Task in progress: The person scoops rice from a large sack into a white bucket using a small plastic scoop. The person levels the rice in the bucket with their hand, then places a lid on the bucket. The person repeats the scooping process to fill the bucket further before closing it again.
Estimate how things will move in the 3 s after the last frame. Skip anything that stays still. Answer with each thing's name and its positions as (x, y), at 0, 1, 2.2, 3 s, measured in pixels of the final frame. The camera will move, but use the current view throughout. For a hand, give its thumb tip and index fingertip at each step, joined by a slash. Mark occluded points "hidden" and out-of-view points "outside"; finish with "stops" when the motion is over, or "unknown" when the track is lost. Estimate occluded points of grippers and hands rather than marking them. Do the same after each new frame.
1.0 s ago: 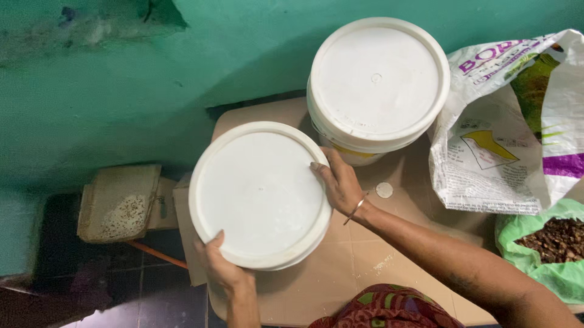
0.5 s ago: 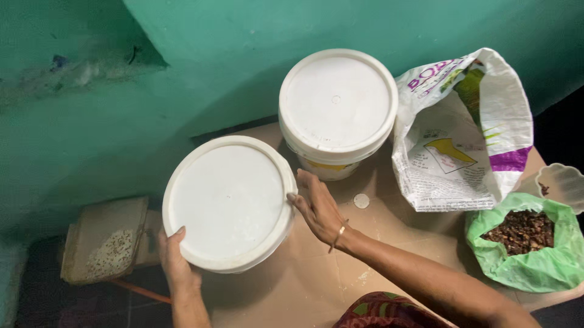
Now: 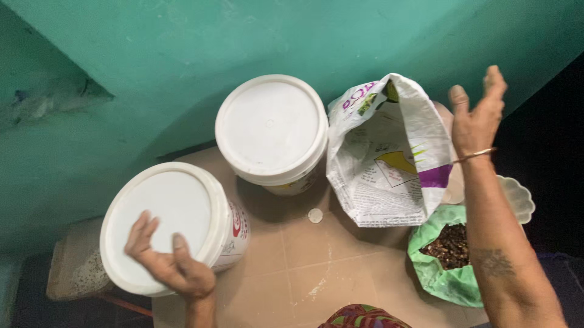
white sack with purple print: (388, 153) (382, 164) (355, 166) (358, 171)
left hand: (179, 238)/(156, 222) (371, 164)/(357, 142) (364, 183)/(360, 170) (418, 255)/(380, 206)
right hand: (454, 89)/(495, 66) (370, 193)/(370, 179) (346, 160)/(340, 148) (347, 158)/(338, 156)

